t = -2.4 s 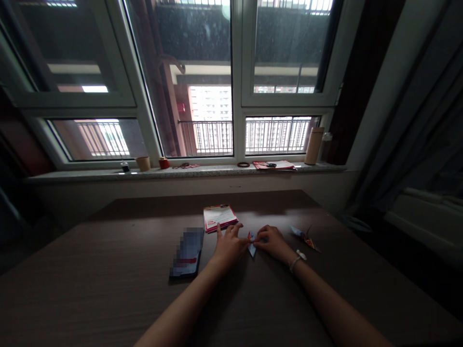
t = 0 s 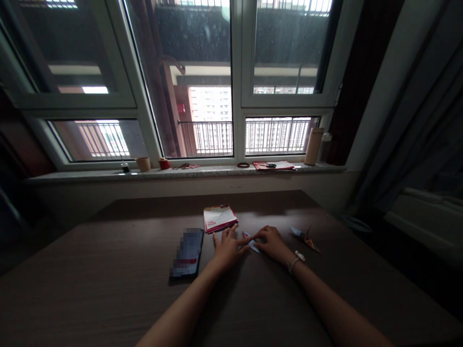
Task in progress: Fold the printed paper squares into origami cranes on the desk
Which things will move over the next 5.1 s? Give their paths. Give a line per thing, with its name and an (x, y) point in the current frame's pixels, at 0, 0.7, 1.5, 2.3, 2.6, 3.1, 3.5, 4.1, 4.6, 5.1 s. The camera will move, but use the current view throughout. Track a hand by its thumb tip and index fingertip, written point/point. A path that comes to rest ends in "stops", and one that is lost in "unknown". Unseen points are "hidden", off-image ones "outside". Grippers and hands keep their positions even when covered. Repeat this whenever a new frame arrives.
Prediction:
partly folded printed paper crane: (252, 244) (251, 244) (251, 242) (252, 241) (251, 238) (254, 233) (252, 237) (250, 242) stops
left hand: (248, 248)/(251, 239) (247, 241)/(247, 234) (246, 238)/(245, 230) (245, 238)/(244, 224) (244, 235)/(244, 226) (242, 235)/(242, 227) (244, 238)/(244, 232) (247, 243)/(246, 237) (247, 241)/(247, 237) (246, 242)/(248, 241)
right hand: (255, 244)/(252, 239) (254, 244)/(253, 243) (254, 243)/(254, 243) (254, 244)/(252, 237) (256, 242)/(254, 237) (260, 234)/(259, 234) (255, 237)/(253, 238) (251, 241)/(251, 234) stops

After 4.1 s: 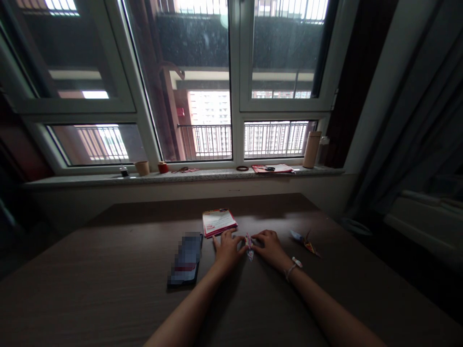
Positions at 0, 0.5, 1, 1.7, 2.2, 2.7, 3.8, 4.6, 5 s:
right hand: (251, 246)/(251, 238) (251, 246)/(251, 239) (253, 246)/(252, 244) (254, 245)/(249, 247) (255, 245)/(249, 249) (253, 247)/(249, 252) (255, 249)/(249, 250) stops

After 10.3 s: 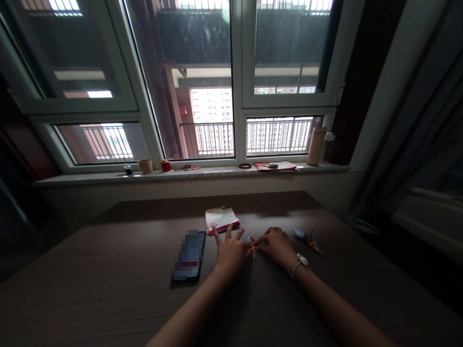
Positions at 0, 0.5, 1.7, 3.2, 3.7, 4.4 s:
left hand: (253, 249)/(253, 247) (250, 250)/(252, 248) (251, 245)/(251, 236) (249, 241)/(251, 241) stops
right hand: (256, 244)/(255, 243) (255, 246)/(256, 245) (255, 242)/(257, 232) (255, 236)/(252, 234) stops

